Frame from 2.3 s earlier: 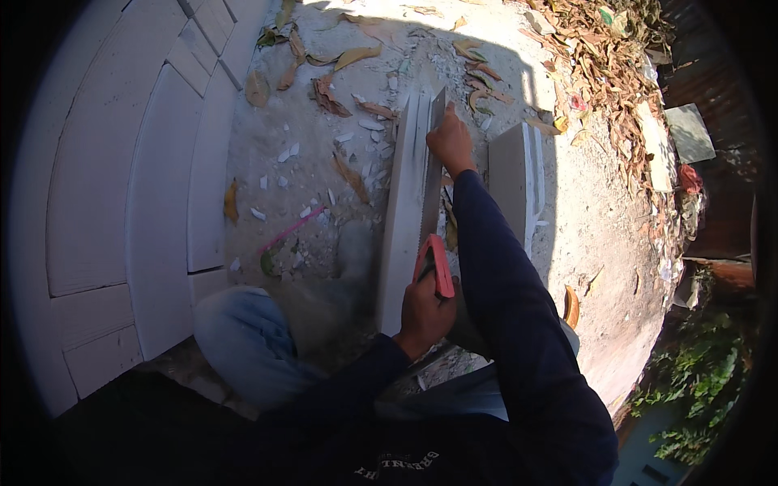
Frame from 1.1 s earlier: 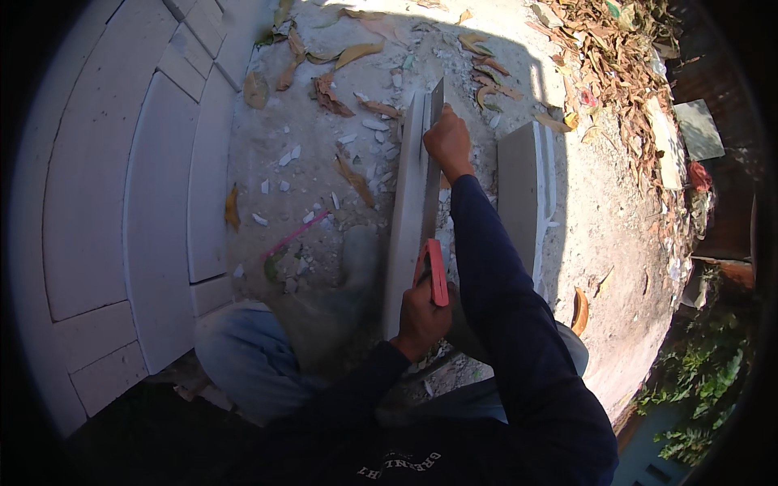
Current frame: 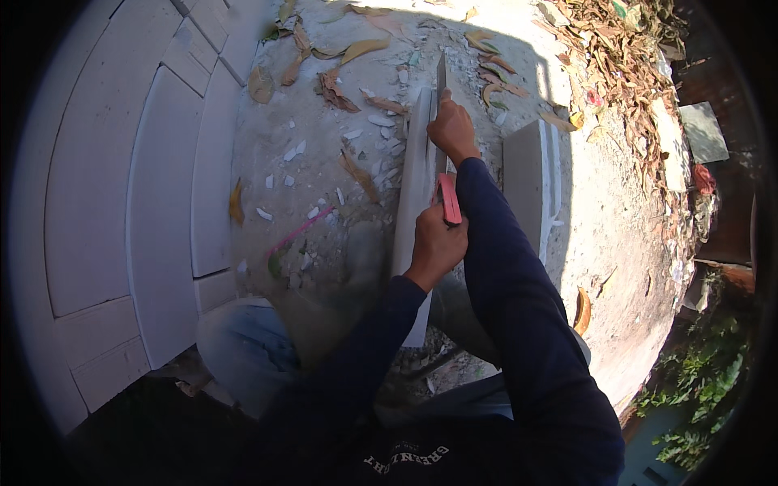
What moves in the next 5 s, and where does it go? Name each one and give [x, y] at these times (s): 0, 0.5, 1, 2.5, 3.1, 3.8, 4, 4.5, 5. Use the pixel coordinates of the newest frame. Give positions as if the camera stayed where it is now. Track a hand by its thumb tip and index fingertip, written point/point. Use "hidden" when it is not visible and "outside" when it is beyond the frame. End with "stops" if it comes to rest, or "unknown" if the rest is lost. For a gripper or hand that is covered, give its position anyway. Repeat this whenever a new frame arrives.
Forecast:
hand saw with red handle: [440, 158] [440, 166] [428, 206] [436, 171] [437, 184] [432, 273] [436, 260] [417, 254] [429, 242]
left hand: [460, 218]/[455, 223] [457, 225]/[452, 229] [441, 272]/[435, 276] [455, 223]/[452, 224] [459, 240]/[454, 245] [448, 347]/[443, 348] [450, 338]/[443, 341] [425, 328]/[417, 334] [438, 314]/[434, 314]
right hand: [438, 121]/[454, 89] [440, 125]/[457, 93] [427, 165]/[446, 127] [436, 126]/[451, 97] [435, 143]/[449, 111] [432, 226]/[447, 184] [438, 213]/[456, 173] [419, 206]/[441, 170] [429, 193]/[451, 153]

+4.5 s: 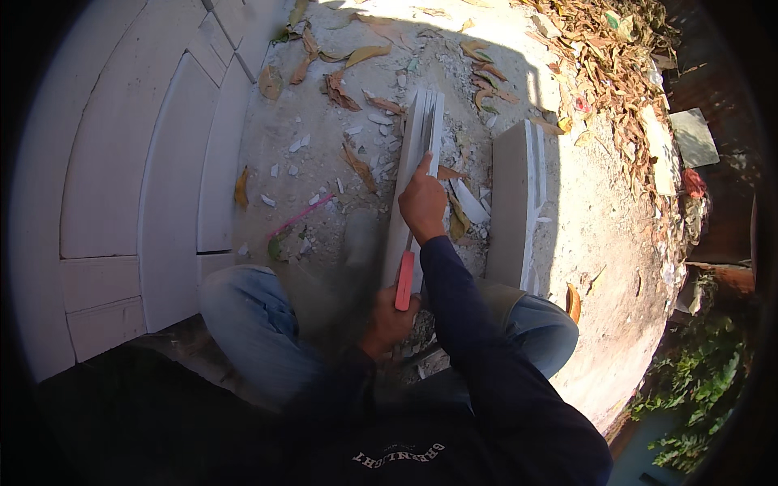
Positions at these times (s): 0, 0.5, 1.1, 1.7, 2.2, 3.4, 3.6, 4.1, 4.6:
hand saw with red handle: [411, 232] [422, 221] [417, 242] [418, 242] [419, 230] [419, 223] [421, 209] [423, 200] [422, 201]
left hand: [416, 300]/[409, 306] [429, 288]/[425, 288] [429, 313]/[423, 315] [433, 316]/[427, 316] [430, 297]/[425, 299] [430, 292]/[427, 290] [430, 278]/[425, 278] [433, 265]/[428, 265] [433, 266]/[428, 267]
right hand: [413, 191]/[434, 158] [423, 179]/[443, 144] [420, 205]/[436, 167] [417, 209]/[434, 169] [424, 189]/[442, 153] [420, 176]/[438, 139] [425, 166]/[444, 131] [428, 156]/[443, 123] [426, 158]/[442, 127]

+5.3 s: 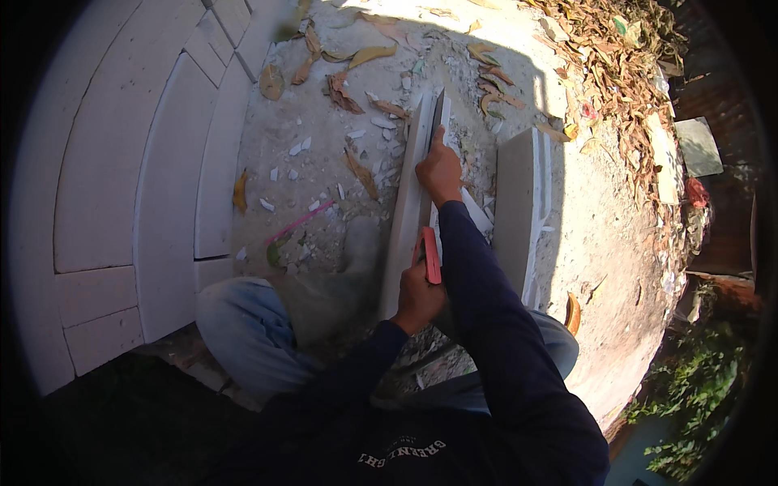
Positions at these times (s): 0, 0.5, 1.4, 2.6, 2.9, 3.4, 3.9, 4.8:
hand saw with red handle: [428, 207] [425, 209] [302, 134] [307, 142] [309, 142] [311, 148] [393, 249] [428, 271]
left hand: [439, 271]/[438, 270] [435, 274]/[433, 277] [302, 218]/[287, 234] [296, 219]/[277, 239] [297, 219]/[279, 238] [305, 218]/[286, 235] [406, 336]/[398, 344] [443, 348]/[439, 347]
right hand: [430, 162]/[448, 129] [419, 156]/[438, 125] [433, 98]/[439, 91] [457, 150]/[457, 147] [425, 151]/[435, 141] [367, 217]/[375, 191] [427, 221]/[423, 222] [433, 211]/[443, 191]

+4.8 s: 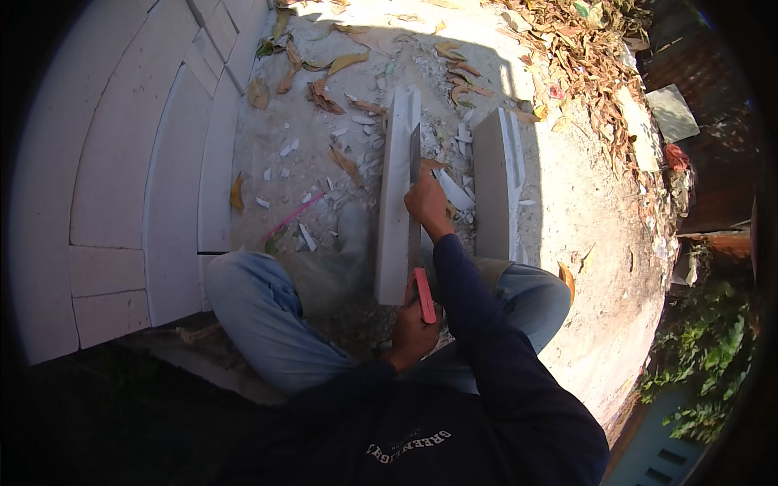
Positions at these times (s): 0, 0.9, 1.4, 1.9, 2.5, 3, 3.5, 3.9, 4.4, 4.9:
hand saw with red handle: [415, 241] [423, 240] [418, 241] [381, 214] [338, 180] [364, 191] [406, 162] [407, 164] [405, 183] [404, 207]
long white concrete block: [396, 192] [396, 192] [396, 192] [396, 192] [401, 182] [405, 140] stops
left hand: [438, 310]/[434, 309] [458, 309]/[448, 310] [444, 312]/[439, 316] [396, 297]/[388, 297] [351, 255]/[345, 273] [368, 269]/[362, 282] [422, 224]/[414, 234] [427, 204]/[422, 213] [423, 229]/[419, 231] [419, 264]/[414, 266]
right hand: [413, 189]/[421, 170] [418, 168]/[419, 162] [409, 164]/[414, 161] [413, 205]/[441, 196] [380, 284]/[410, 248] [385, 224]/[412, 189] [429, 153]/[429, 153] [402, 137]/[416, 112] [401, 153]/[409, 123] [403, 170]/[414, 140]

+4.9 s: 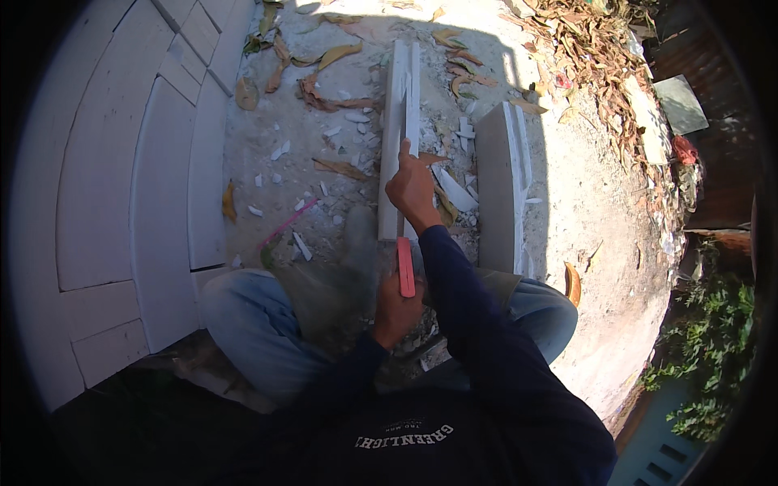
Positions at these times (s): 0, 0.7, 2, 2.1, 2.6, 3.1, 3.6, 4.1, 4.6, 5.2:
hand saw with red handle: [401, 219] [410, 201] [417, 215] [415, 234] [414, 207] [415, 171] [419, 174] [410, 262] [412, 168] [413, 207]
left hand: [419, 282]/[413, 284] [434, 270]/[428, 271] [446, 291]/[440, 286] [444, 312]/[439, 306] [441, 287]/[436, 283] [443, 231]/[439, 227] [450, 241]/[438, 240] [440, 344]/[431, 342] [442, 220]/[434, 222] [447, 280]/[431, 283]
right hand: [400, 176]/[411, 142] [407, 124]/[419, 95] [412, 138]/[417, 112] [411, 153]/[417, 123] [417, 126]/[426, 96] [412, 98]/[417, 85] [411, 104]/[417, 95] [411, 176]/[421, 143] [407, 95]/[413, 84] [409, 131]/[415, 115]

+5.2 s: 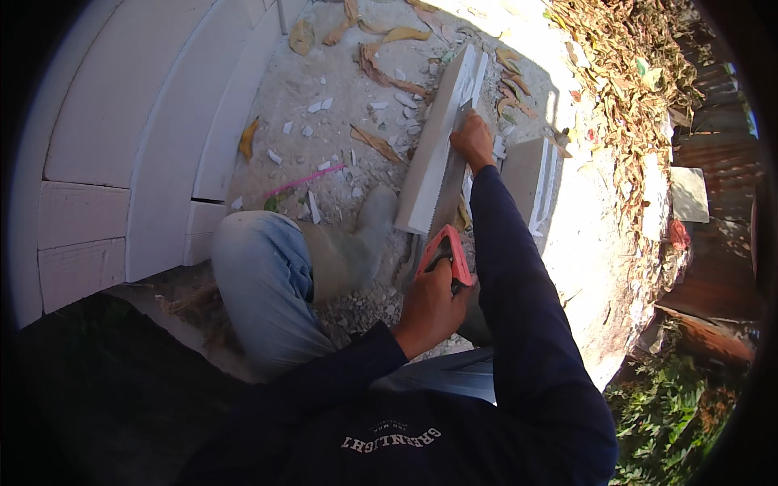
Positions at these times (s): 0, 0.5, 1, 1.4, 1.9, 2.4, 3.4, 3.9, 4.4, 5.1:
hand saw with red handle: [447, 203] [422, 277] [442, 215] [448, 208] [437, 245] [440, 251] [450, 210] [420, 303] [438, 254] [442, 238]
left hand: [472, 279]/[455, 278] [438, 367]/[425, 361] [464, 297]/[452, 295] [477, 280]/[463, 277] [467, 338]/[452, 321] [457, 351]/[446, 335] [485, 288]/[461, 286] [439, 402]/[425, 387] [459, 352]/[449, 332] [466, 324]/[454, 318]
right hand: [457, 131]/[466, 118] [443, 193]/[457, 166] [463, 129]/[475, 110] [462, 122]/[469, 109] [448, 156]/[457, 142] [470, 149]/[481, 131] [455, 128]/[464, 119] [439, 200]/[448, 183] [465, 153]/[474, 130] [462, 143]/[465, 126]

